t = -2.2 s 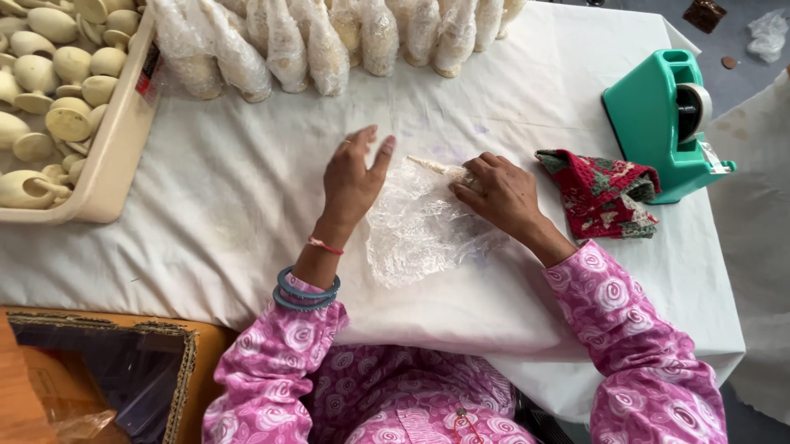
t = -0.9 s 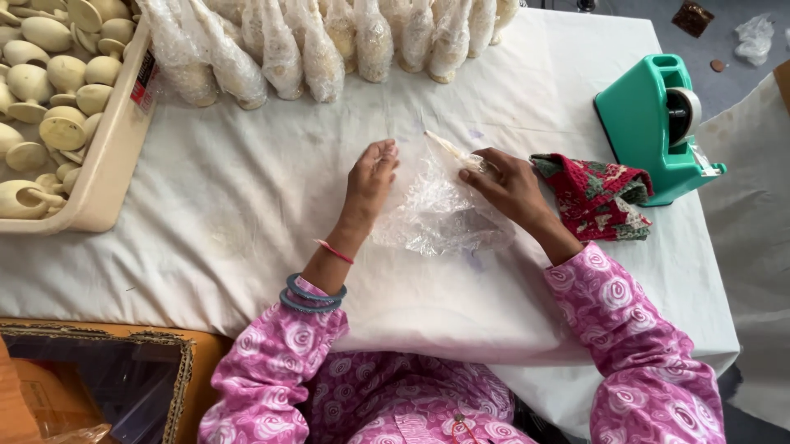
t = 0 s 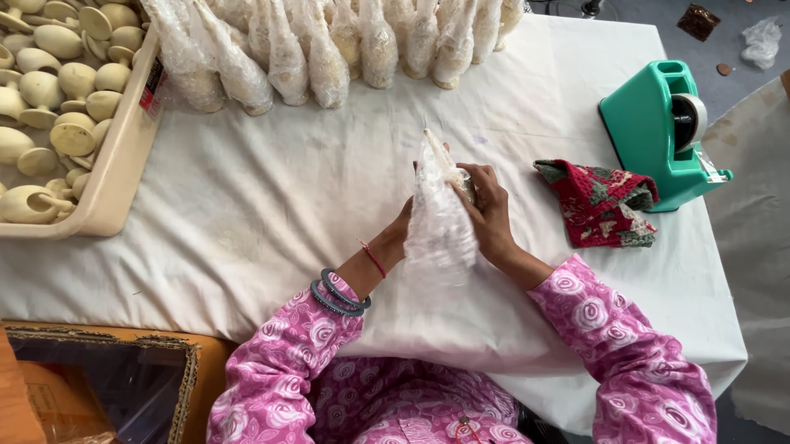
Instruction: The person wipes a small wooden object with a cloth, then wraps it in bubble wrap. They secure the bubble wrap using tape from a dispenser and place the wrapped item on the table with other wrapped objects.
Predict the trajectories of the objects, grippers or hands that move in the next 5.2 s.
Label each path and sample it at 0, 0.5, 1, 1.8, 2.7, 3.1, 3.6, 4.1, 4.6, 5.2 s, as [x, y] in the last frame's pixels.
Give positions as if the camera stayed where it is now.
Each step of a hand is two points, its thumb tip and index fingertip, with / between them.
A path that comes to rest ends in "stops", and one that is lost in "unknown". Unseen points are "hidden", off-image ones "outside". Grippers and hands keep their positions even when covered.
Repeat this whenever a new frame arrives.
pointed wooden ornament: [452, 175] [443, 174] [441, 166] [454, 181] [405, 171] [403, 173] [404, 163] [403, 163] [414, 157] [424, 132]
bubble wrap sheet: [439, 215] [468, 213] [456, 193] [466, 206] [418, 172] [409, 162] [415, 153] [415, 160] [421, 158] [431, 133]
left hand: [436, 179]/[454, 168] [432, 172]/[455, 158] [464, 177]/[434, 186] [468, 211]/[464, 184] [407, 155]/[406, 151] [387, 148]/[394, 142] [393, 156]/[398, 148] [393, 152]/[391, 149] [415, 148]/[413, 135] [430, 129]/[416, 126]
right hand: [449, 189]/[453, 169] [462, 178]/[461, 153] [472, 181]/[487, 141] [470, 193]/[467, 184] [473, 203]/[473, 186] [431, 229]/[432, 221] [437, 206]/[440, 200] [418, 206]/[445, 168] [442, 177]/[452, 177] [447, 165]/[471, 130]

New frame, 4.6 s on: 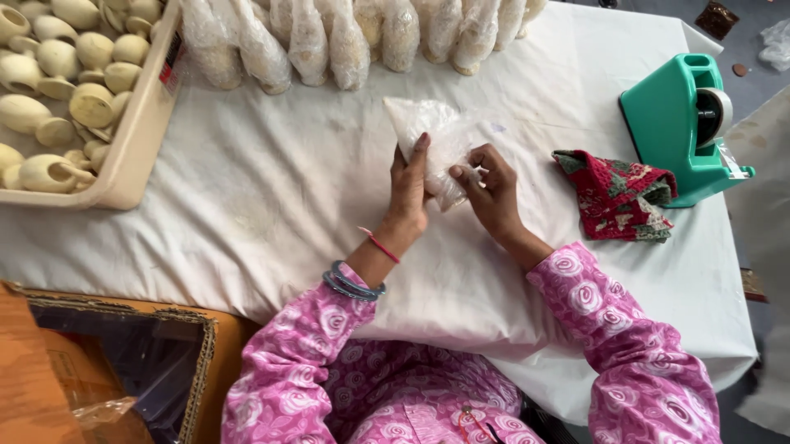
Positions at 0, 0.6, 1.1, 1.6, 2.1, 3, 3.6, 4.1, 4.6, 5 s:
pointed wooden ornament: [426, 148] [437, 123] [486, 117] [488, 125] [481, 124] [484, 127] [490, 118] [496, 120] [485, 137] [487, 148]
bubble wrap sheet: [433, 149] [444, 124] [489, 117] [489, 125] [482, 127] [483, 130] [490, 118] [496, 120] [483, 140] [485, 151]
left hand: [427, 138]/[426, 127] [443, 120]/[429, 117] [501, 118]/[490, 106] [474, 114]/[479, 106] [470, 114]/[468, 124] [463, 111]/[460, 116] [497, 127]/[481, 112] [496, 130]/[474, 109] [479, 122]/[482, 128] [477, 115]/[496, 122]
right hand: [454, 169]/[463, 169] [460, 155]/[485, 120] [509, 122]/[520, 97] [505, 120]/[524, 93] [502, 110]/[500, 135] [499, 113]/[497, 114] [498, 129]/[503, 116] [508, 122]/[506, 129] [492, 117]/[505, 140] [497, 118]/[480, 125]

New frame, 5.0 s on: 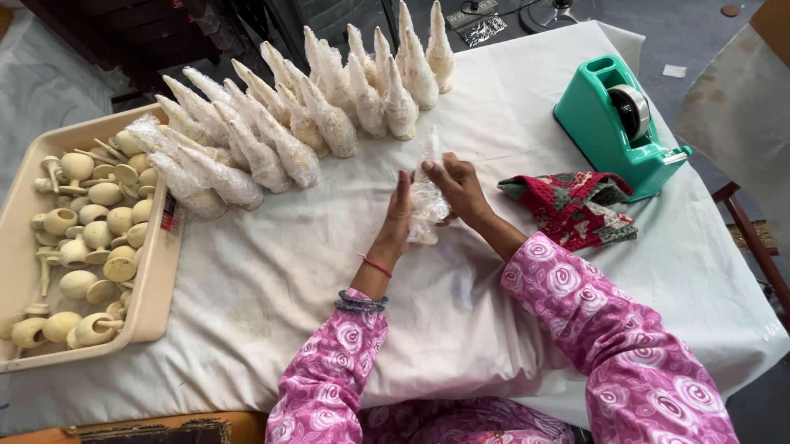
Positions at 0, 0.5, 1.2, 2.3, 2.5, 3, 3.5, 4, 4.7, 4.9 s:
pointed wooden ornament: [428, 194] [408, 173] [411, 170] [412, 193] [411, 200] [421, 196] [390, 171] [384, 179] stops
bubble wrap sheet: [428, 197] [411, 176] [415, 173] [412, 197] [412, 202] [421, 200] [392, 175] [387, 183] stops
left hand: [402, 173]/[429, 169] [408, 172]/[414, 167] [415, 175]/[415, 172] [407, 181]/[423, 178] [399, 184]/[431, 190] [403, 180]/[437, 178] [390, 170]/[395, 168] [365, 167]/[374, 158] [369, 169]/[382, 156] [370, 167]/[384, 158]
right hand: [426, 166]/[419, 175] [442, 158]/[423, 161] [429, 167]/[429, 170] [423, 174]/[418, 165] [422, 182]/[399, 169] [426, 180]/[416, 152] [409, 190]/[418, 182] [412, 198]/[418, 202] [408, 200]/[422, 193] [413, 201]/[421, 183]

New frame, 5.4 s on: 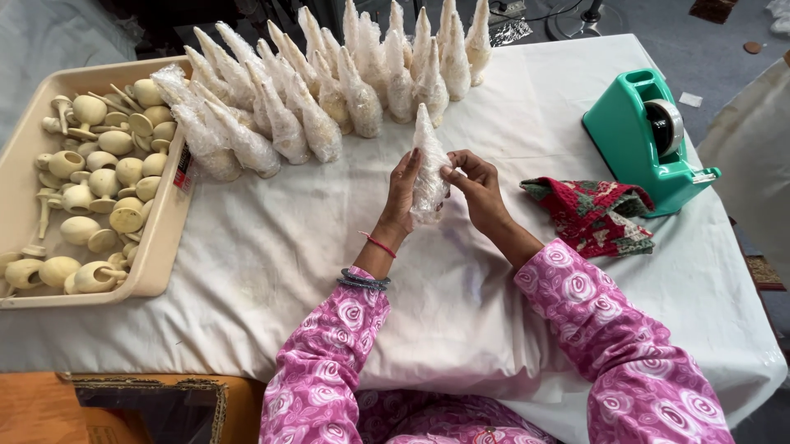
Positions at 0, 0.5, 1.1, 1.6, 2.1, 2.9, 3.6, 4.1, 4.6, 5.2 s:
pointed wooden ornament: [428, 166] [432, 175] [444, 175] [443, 176] [445, 177] [436, 169] [438, 168] [443, 171] stops
bubble wrap sheet: [430, 170] [432, 177] [443, 176] stops
left hand: [414, 151]/[429, 154] [419, 154]/[439, 160] [427, 159]/[453, 166] [448, 177]/[453, 172] [451, 179]/[456, 172] [443, 171]/[446, 169] [446, 170]/[451, 169] stops
right hand: [445, 170]/[444, 169] [447, 170]/[444, 167] [449, 171]/[438, 166] [466, 152]/[444, 156] [455, 167]/[451, 161] [504, 443]/[513, 438] outside outside [568, 291]/[558, 250] [718, 135]/[709, 138]

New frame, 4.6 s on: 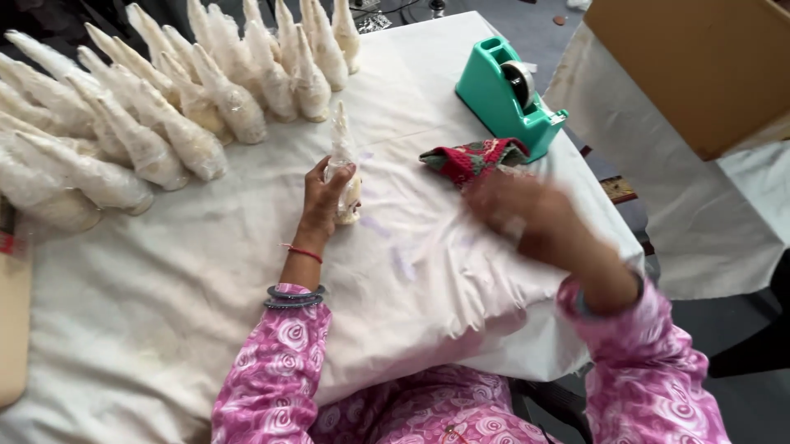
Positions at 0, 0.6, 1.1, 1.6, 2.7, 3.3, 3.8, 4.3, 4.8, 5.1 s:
bubble wrap sheet: [343, 166] [341, 168] [341, 168] [343, 169] [343, 171] [345, 169] [356, 168] stops
piece of clear tape: hidden hidden hidden [546, 104] [563, 130] [563, 132] [384, 166] [362, 158] stops
left hand: [351, 165]/[350, 162] [351, 169]/[351, 166] [352, 168]/[352, 166] [354, 170]/[355, 167] [355, 173]/[354, 169] [355, 169]/[356, 167] [365, 168]/[364, 162] [369, 168]/[369, 163] [362, 170]/[370, 165] [357, 169]/[368, 167]
right hand: [491, 255]/[475, 220] [557, 103]/[550, 106] [551, 106]/[545, 108] [554, 102]/[551, 105] [564, 132]/[566, 138] [562, 140]/[562, 145] [389, 168]/[394, 168] [364, 155]/[377, 157] [369, 155]/[371, 157] [369, 157]/[384, 157]

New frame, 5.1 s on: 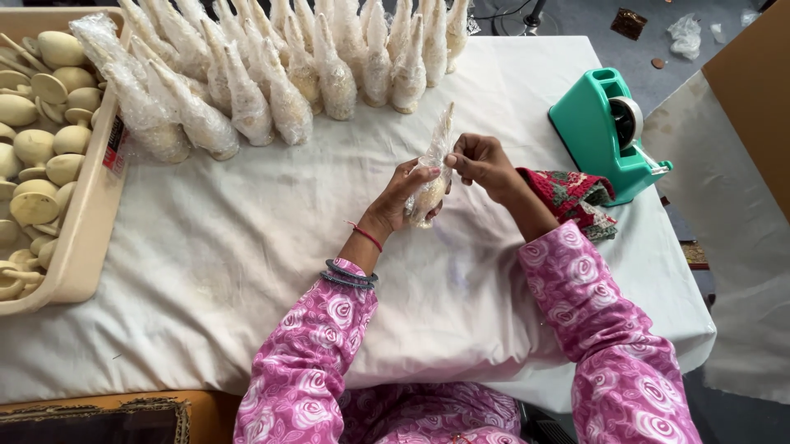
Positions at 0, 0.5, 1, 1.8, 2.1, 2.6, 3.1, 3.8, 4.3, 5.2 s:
pointed wooden ornament: [432, 170] [397, 143] [397, 145] [396, 141] [394, 140] [404, 139] [395, 139] [410, 139] [413, 133] [422, 131]
bubble wrap sheet: [432, 168] [397, 143] [398, 146] [398, 144] [396, 143] [405, 142] [396, 140] [412, 141] [414, 136] [422, 131]
left hand: [437, 168]/[445, 168] [409, 141]/[405, 139] [409, 143]/[401, 139] [412, 148]/[397, 137] [414, 147]/[392, 137] [416, 147]/[401, 133] [413, 144]/[395, 138] [422, 148]/[410, 136] [410, 144]/[415, 126] [429, 155]/[426, 138]
right hand: [448, 158]/[462, 162] [422, 181]/[433, 172] [423, 173]/[429, 173] [433, 164]/[442, 160] [406, 193]/[414, 180] [436, 163]/[440, 166] [434, 162]/[439, 151] [436, 156]/[444, 144] [438, 156]/[435, 143] [441, 158]/[428, 146]

